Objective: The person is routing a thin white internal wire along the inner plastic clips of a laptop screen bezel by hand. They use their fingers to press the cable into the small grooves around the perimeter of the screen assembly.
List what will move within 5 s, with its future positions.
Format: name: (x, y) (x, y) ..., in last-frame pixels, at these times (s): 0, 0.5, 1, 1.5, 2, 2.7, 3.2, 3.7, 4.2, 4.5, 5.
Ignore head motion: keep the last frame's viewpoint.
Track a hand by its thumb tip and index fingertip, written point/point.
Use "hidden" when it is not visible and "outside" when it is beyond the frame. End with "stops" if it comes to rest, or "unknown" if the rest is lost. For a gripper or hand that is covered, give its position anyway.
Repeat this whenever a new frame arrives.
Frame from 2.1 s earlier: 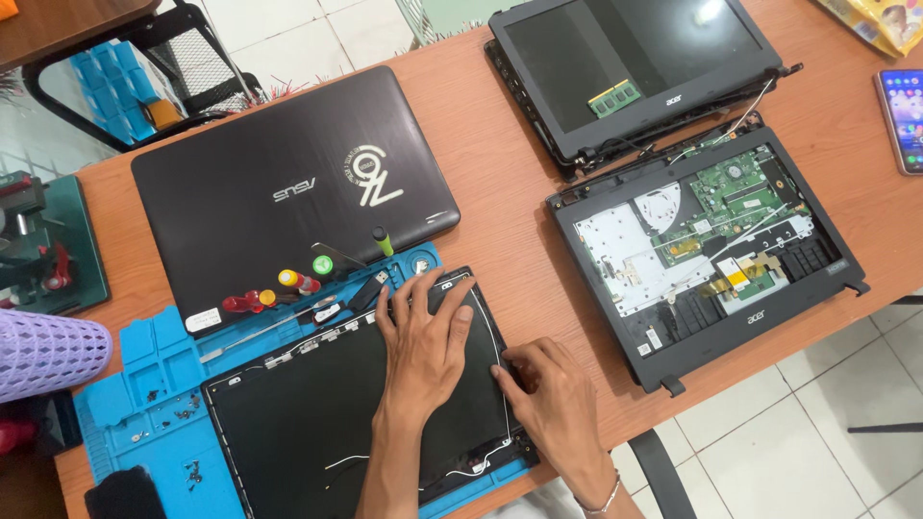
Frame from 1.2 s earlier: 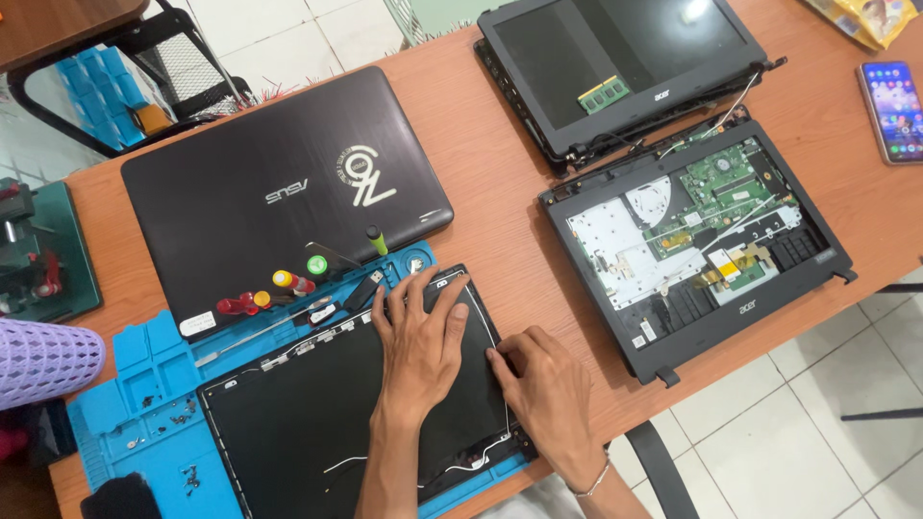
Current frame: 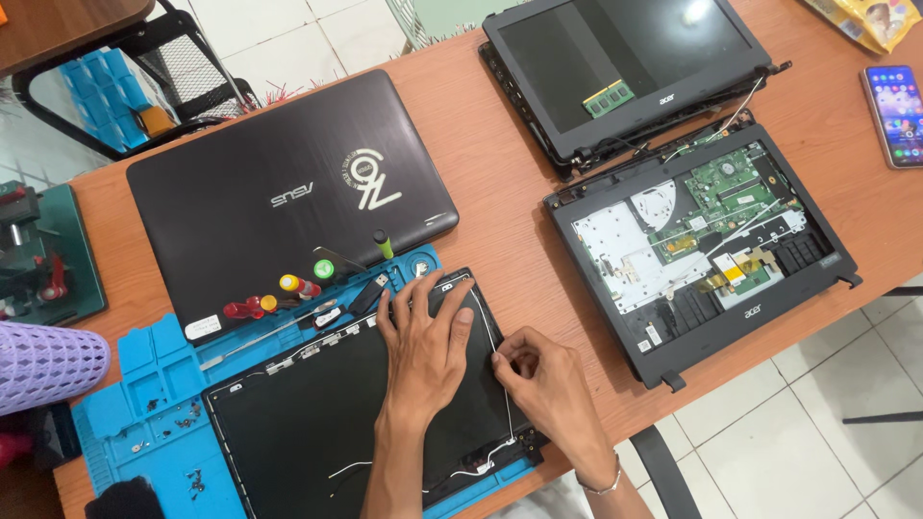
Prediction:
right hand: (496, 359)/(507, 360) (500, 354)/(501, 334) (495, 359)/(494, 331) (492, 353)/(496, 329) (498, 359)/(514, 350) (501, 358)/(507, 351) (498, 355)/(507, 351) (506, 369)/(518, 356) (517, 359)/(518, 354) (517, 357)/(526, 354) (504, 341)/(506, 314)

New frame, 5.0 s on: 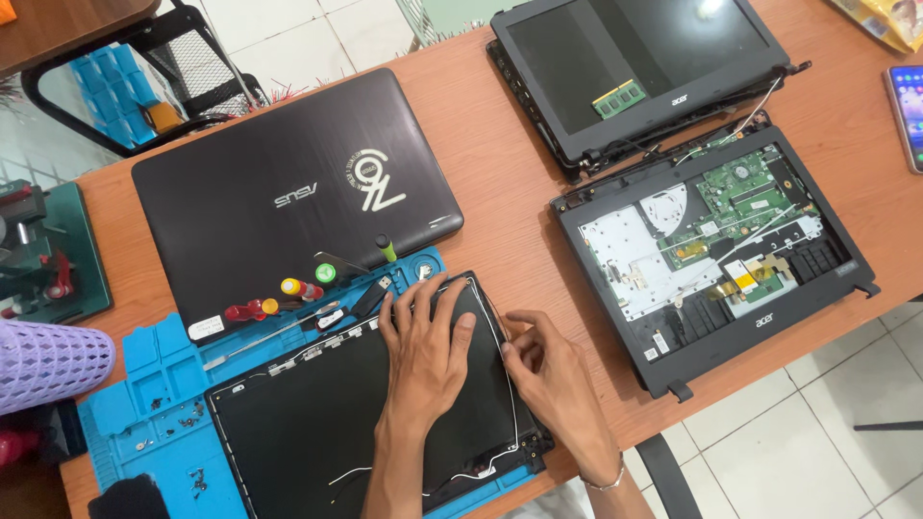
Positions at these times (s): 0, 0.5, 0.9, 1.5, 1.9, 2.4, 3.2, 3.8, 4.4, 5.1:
right hand: (507, 348)/(509, 320) (497, 340)/(497, 313) (493, 344)/(499, 313) (496, 339)/(496, 313) stops

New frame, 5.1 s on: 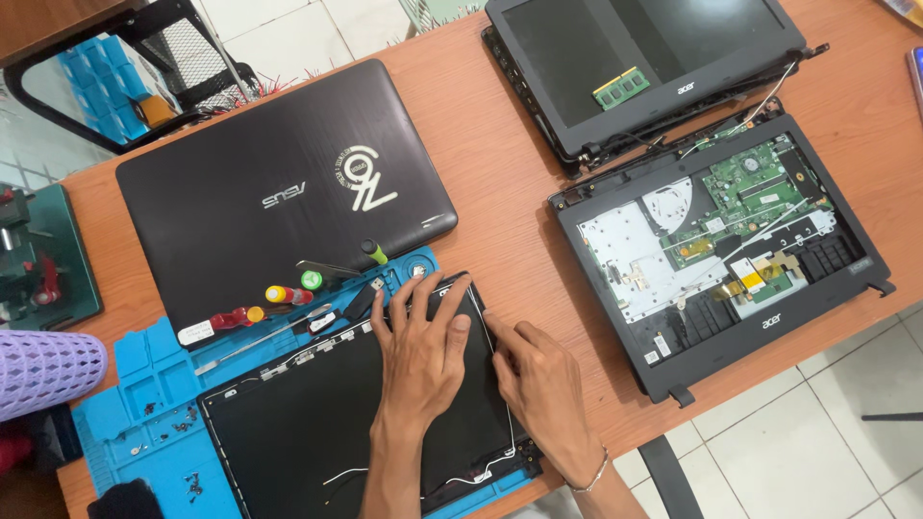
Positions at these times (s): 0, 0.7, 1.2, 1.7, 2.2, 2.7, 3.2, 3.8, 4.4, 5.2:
left hand: (463, 314)/(464, 281) (459, 302)/(464, 277) (442, 301)/(461, 278) (439, 309)/(457, 284) (447, 308)/(457, 282) (465, 313)/(465, 282) (468, 307)/(466, 282) (446, 303)/(460, 281) (462, 308)/(466, 281) (461, 308)/(467, 284)

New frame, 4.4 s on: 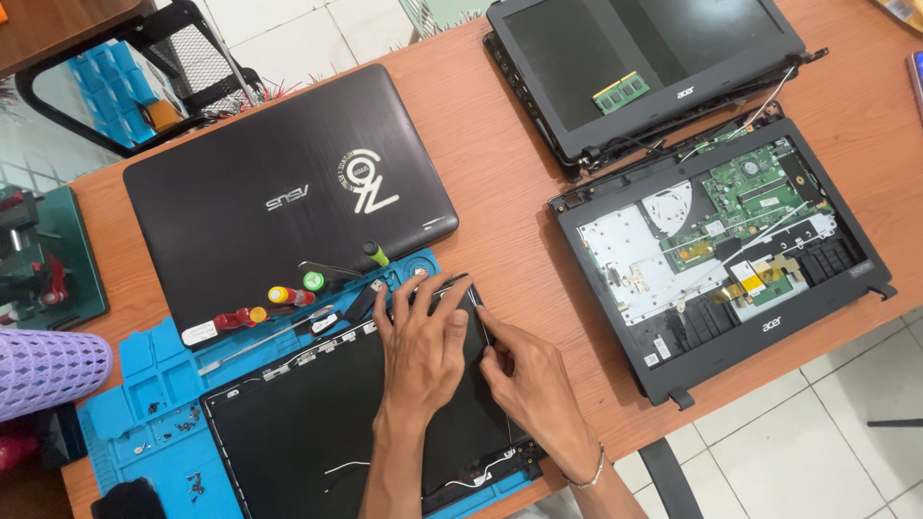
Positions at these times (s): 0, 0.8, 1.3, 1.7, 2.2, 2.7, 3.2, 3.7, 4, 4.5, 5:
right hand: (490, 351)/(482, 308) (495, 352)/(483, 313) (489, 352)/(481, 306) (488, 353)/(494, 327) (490, 355)/(498, 311) (489, 368)/(502, 322) (508, 357)/(512, 351) (514, 351)/(512, 325) (489, 338)/(493, 302) (494, 336)/(482, 299) (490, 334)/(482, 301)

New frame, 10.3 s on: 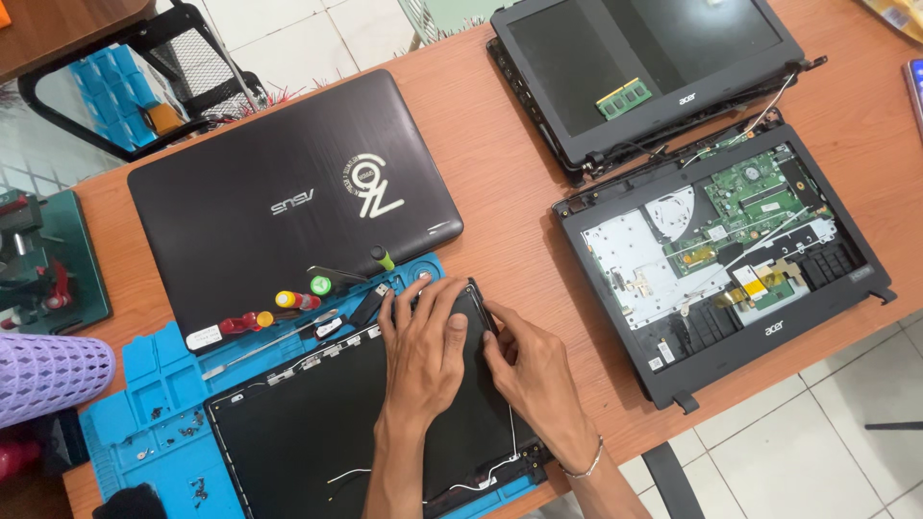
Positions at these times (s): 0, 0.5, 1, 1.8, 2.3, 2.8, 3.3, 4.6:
right hand: (487, 337)/(487, 302) (485, 334)/(484, 300) (488, 337)/(489, 311) (484, 342)/(483, 316) (486, 341)/(478, 314) (507, 330)/(492, 314) (487, 342)/(473, 329) (484, 338)/(482, 295)

